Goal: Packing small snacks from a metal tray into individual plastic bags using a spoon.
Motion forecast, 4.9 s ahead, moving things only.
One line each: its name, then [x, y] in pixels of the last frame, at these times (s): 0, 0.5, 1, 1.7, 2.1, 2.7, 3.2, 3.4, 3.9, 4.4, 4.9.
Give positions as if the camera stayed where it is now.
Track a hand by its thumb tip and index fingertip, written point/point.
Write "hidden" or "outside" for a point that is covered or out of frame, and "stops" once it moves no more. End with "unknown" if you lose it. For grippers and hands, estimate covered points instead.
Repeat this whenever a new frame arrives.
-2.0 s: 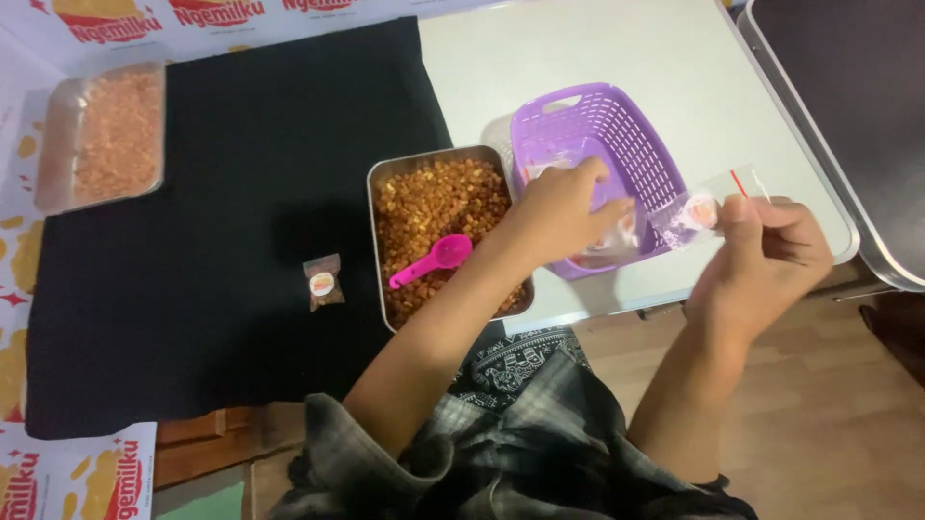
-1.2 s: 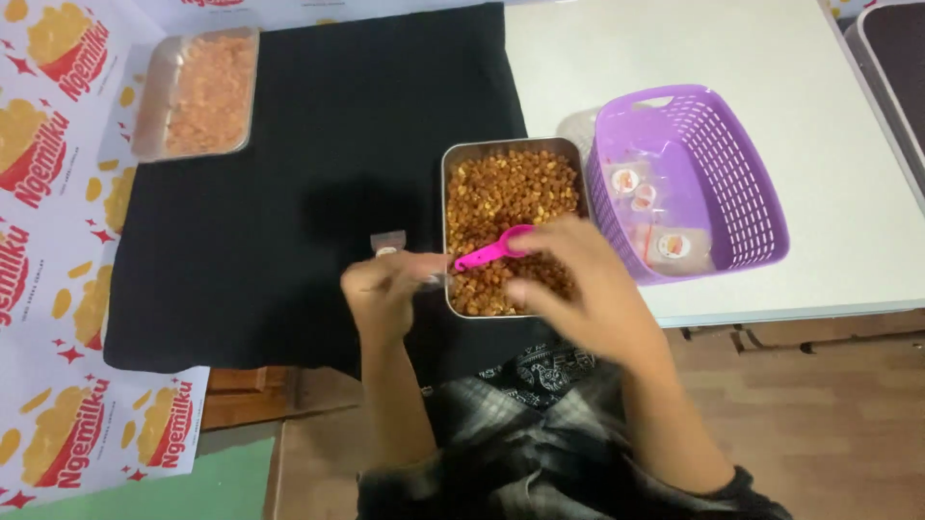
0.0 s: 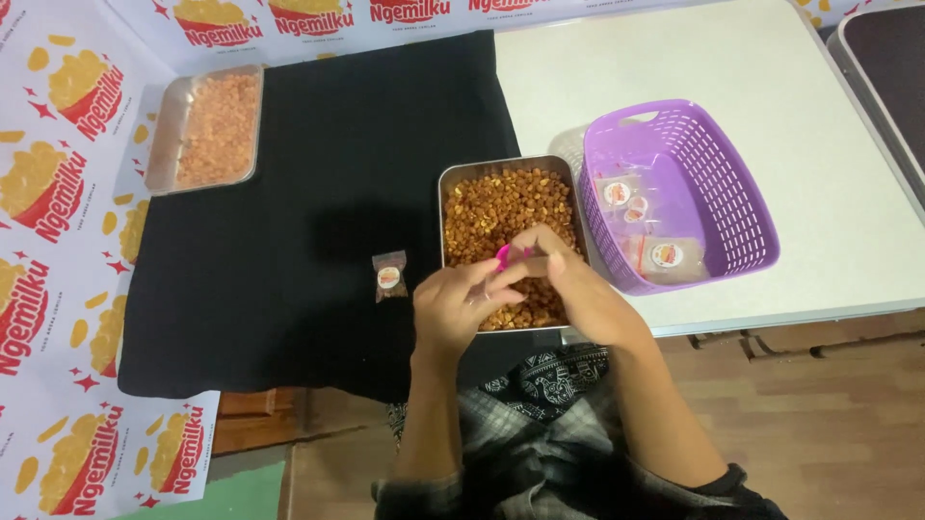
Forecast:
pink plastic measuring spoon: [503, 257] [503, 257] [503, 257] [533, 246] [557, 253] [559, 252] [555, 257] [542, 261] [519, 247] [548, 249] [534, 260]
small clear zip bag with round sticker: [491, 282] [510, 271] [463, 282] [454, 275] [463, 273] [480, 270] [490, 277] [496, 277] [488, 270] [465, 271] [471, 264]
left hand: [517, 291]/[499, 263] [509, 289]/[508, 253] [493, 279]/[483, 267] [477, 284]/[470, 266] [479, 258]/[480, 257] [505, 270]/[496, 257] [523, 285]/[502, 261] [526, 288]/[501, 261] [512, 274]/[488, 260] [468, 264]/[480, 248] [482, 260]/[494, 224]
right hand: [553, 255]/[506, 260] [518, 275]/[508, 306] [507, 260]/[506, 238] [527, 252]/[534, 245] [548, 261]/[560, 247] [555, 256]/[550, 249] [558, 261]/[541, 249] [541, 272]/[525, 259] [532, 265]/[515, 261] [558, 252]/[542, 247] [541, 263]/[532, 260]

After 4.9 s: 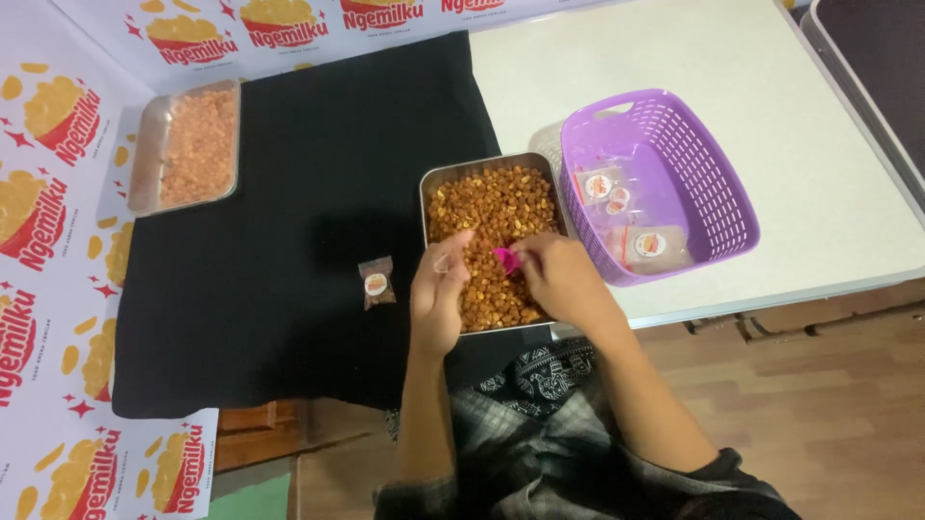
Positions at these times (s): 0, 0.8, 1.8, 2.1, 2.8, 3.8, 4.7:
pink plastic measuring spoon: [510, 259] [537, 242] [528, 232] [525, 225] [517, 224] [530, 247] [507, 254]
small clear zip bag with round sticker: [448, 266] [464, 275] [494, 251] [490, 242] [485, 237] [504, 265] [479, 278]
left hand: [459, 261]/[468, 225] [489, 273]/[457, 232] [510, 262]/[495, 185] [508, 248]/[488, 180] [513, 244]/[488, 204] [526, 270]/[519, 226] [511, 273]/[500, 262]
right hand: [521, 260]/[512, 258] [552, 245]/[533, 238] [528, 232]/[532, 210] [525, 224]/[542, 213] [521, 234]/[524, 229] [521, 252]/[520, 245] [518, 268]/[519, 263]

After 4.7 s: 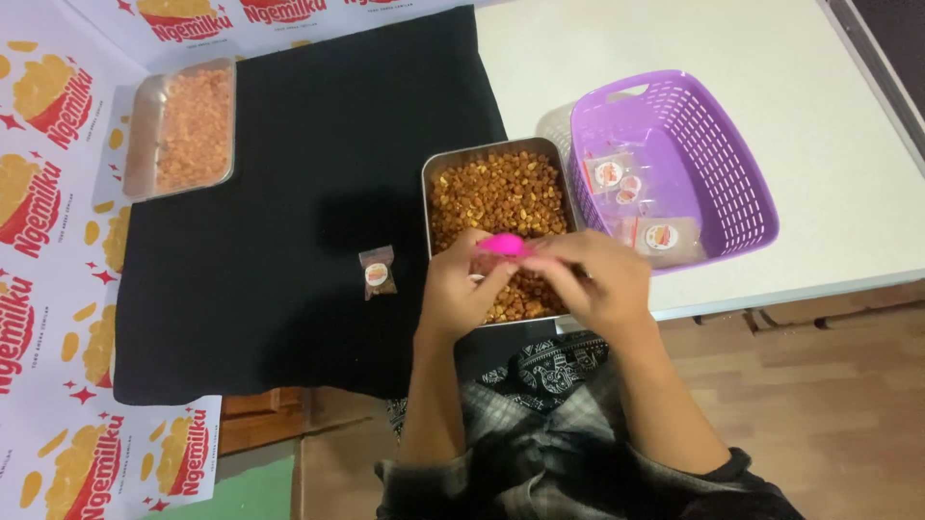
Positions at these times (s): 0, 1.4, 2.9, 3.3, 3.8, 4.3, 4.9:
pink plastic measuring spoon: [513, 247] [551, 223] [492, 254] [548, 239] [539, 254] [566, 218] [566, 218]
small clear zip bag with round sticker: [483, 270] [480, 265] [474, 269] [467, 250] [487, 264] [490, 274] [492, 272]
left hand: [517, 265]/[505, 253] [513, 259]/[493, 256] [500, 259]/[477, 211] [485, 254]/[456, 202] [509, 270]/[455, 197] [482, 247]/[503, 244] [489, 249]/[497, 246]
right hand: [524, 261]/[526, 256] [580, 210]/[575, 187] [504, 260]/[492, 256] [548, 225]/[547, 211] [498, 250]/[503, 238] [508, 240]/[500, 249] [497, 258]/[501, 257]

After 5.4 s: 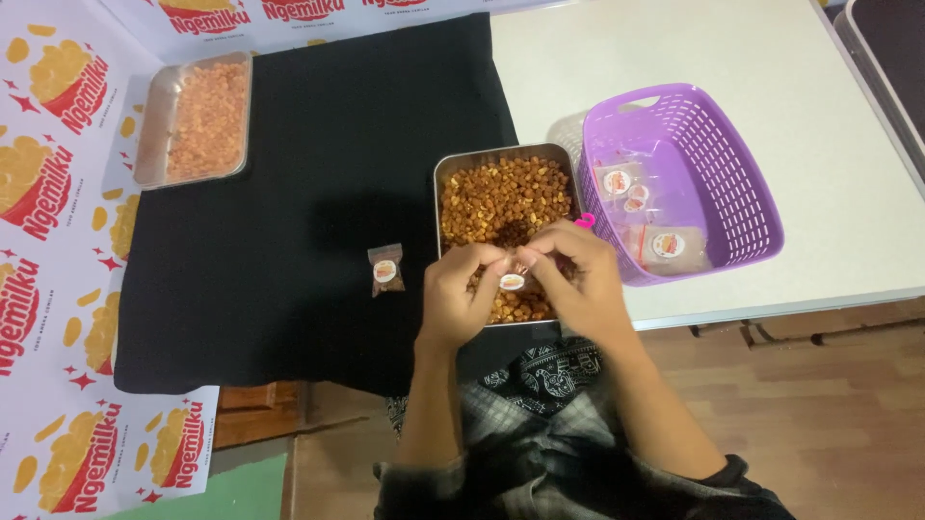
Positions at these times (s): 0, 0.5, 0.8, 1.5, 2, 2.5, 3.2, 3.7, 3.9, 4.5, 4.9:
pink plastic measuring spoon: [582, 224] [553, 253] [569, 237] stops
small clear zip bag with round sticker: [512, 279] [421, 270] [483, 288] [490, 291] [488, 293] [486, 301] [495, 303] [447, 285] [405, 268] [419, 267] [419, 267]
small clear zip bag with round sticker: hidden hidden hidden hidden hidden hidden hidden hidden hidden [655, 235] [678, 197]
left hand: [508, 261]/[510, 264] [412, 246]/[410, 259] [478, 261]/[481, 273] [494, 265]/[498, 273] [497, 261]/[497, 272] [492, 276]/[482, 265] [510, 280]/[500, 267] [438, 260]/[443, 272] [392, 243]/[393, 257] [388, 235]/[390, 229] [416, 244]/[418, 232]
right hand: [519, 252]/[519, 264] [550, 232]/[544, 241] [499, 269]/[493, 246] [525, 253]/[527, 255] [507, 287]/[502, 276] [532, 280]/[514, 251] [515, 302]/[501, 287] [516, 264]/[502, 242] [616, 217]/[609, 212] [666, 227]/[665, 212] [701, 192]/[691, 192]

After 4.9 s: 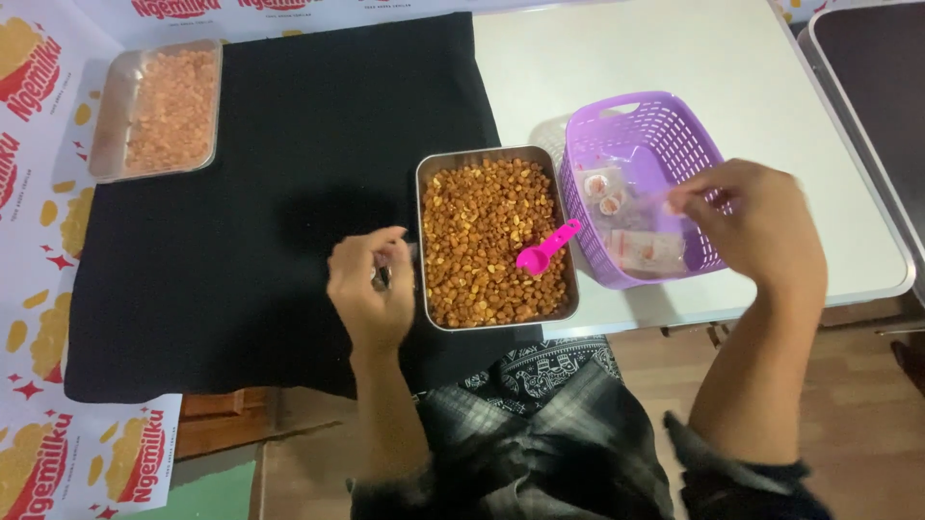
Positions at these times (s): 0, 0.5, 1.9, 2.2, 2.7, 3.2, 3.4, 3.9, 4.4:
pink plastic measuring spoon: [548, 250] [548, 250] [548, 250] [548, 250] [548, 250] [548, 250] [548, 250] [548, 250] [542, 272]
small clear zip bag with round sticker: [658, 202] [492, 277] [506, 280] [504, 280] [508, 280] [499, 287] [493, 287] [495, 276] [460, 261]
left hand: [397, 247]/[399, 234] [488, 265]/[509, 255] [518, 287]/[498, 223] [517, 285]/[504, 224] [504, 282]/[519, 234] [529, 299]/[500, 221] [525, 302]/[507, 233] [507, 291]/[499, 249] [491, 277]/[464, 237]
right hand: [680, 198]/[670, 198] [532, 280]/[541, 258] [533, 276]/[526, 275] [527, 279]/[522, 276] [512, 297]/[511, 282] [510, 308]/[488, 286] [507, 308]/[501, 296] [518, 297]/[496, 269] [545, 295]/[548, 246]

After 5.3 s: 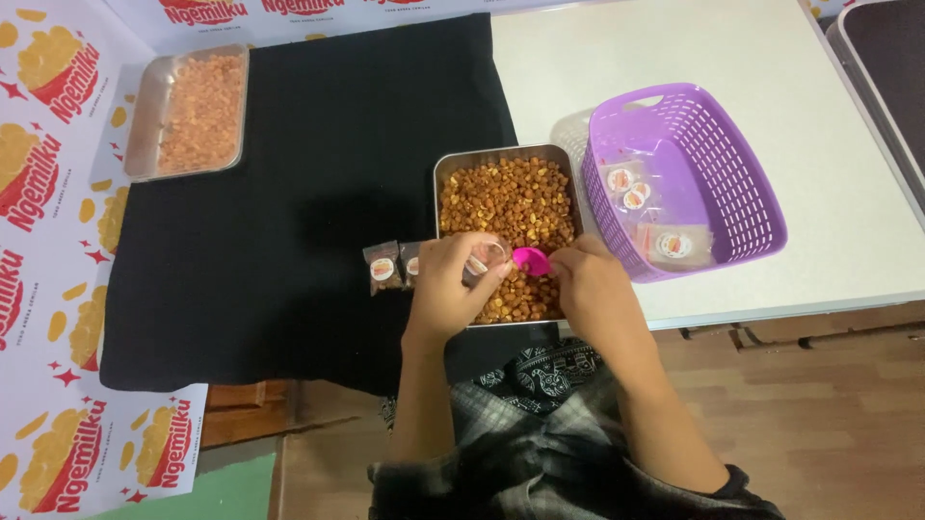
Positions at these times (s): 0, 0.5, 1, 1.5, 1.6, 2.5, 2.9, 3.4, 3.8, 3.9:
pink plastic measuring spoon: [538, 263] [539, 255] [544, 256] [530, 252] [525, 253] [542, 252] [544, 251] [543, 247] [520, 246] [542, 240]
left hand: [513, 267]/[499, 236] [510, 266]/[496, 237] [518, 283]/[504, 248] [518, 280]/[501, 249] [514, 278]/[500, 246] [497, 250]/[485, 228] [507, 256]/[488, 234] [523, 277]/[501, 247] [518, 272]/[492, 249] [507, 262]/[487, 249]
right hand: [553, 268]/[547, 271] [554, 258]/[549, 263] [546, 257]/[542, 254] [520, 261]/[527, 253] [517, 261]/[520, 256] [553, 246]/[539, 237] [557, 242]/[545, 230] [566, 233]/[553, 221] [539, 255]/[532, 246] [564, 240]/[555, 233]

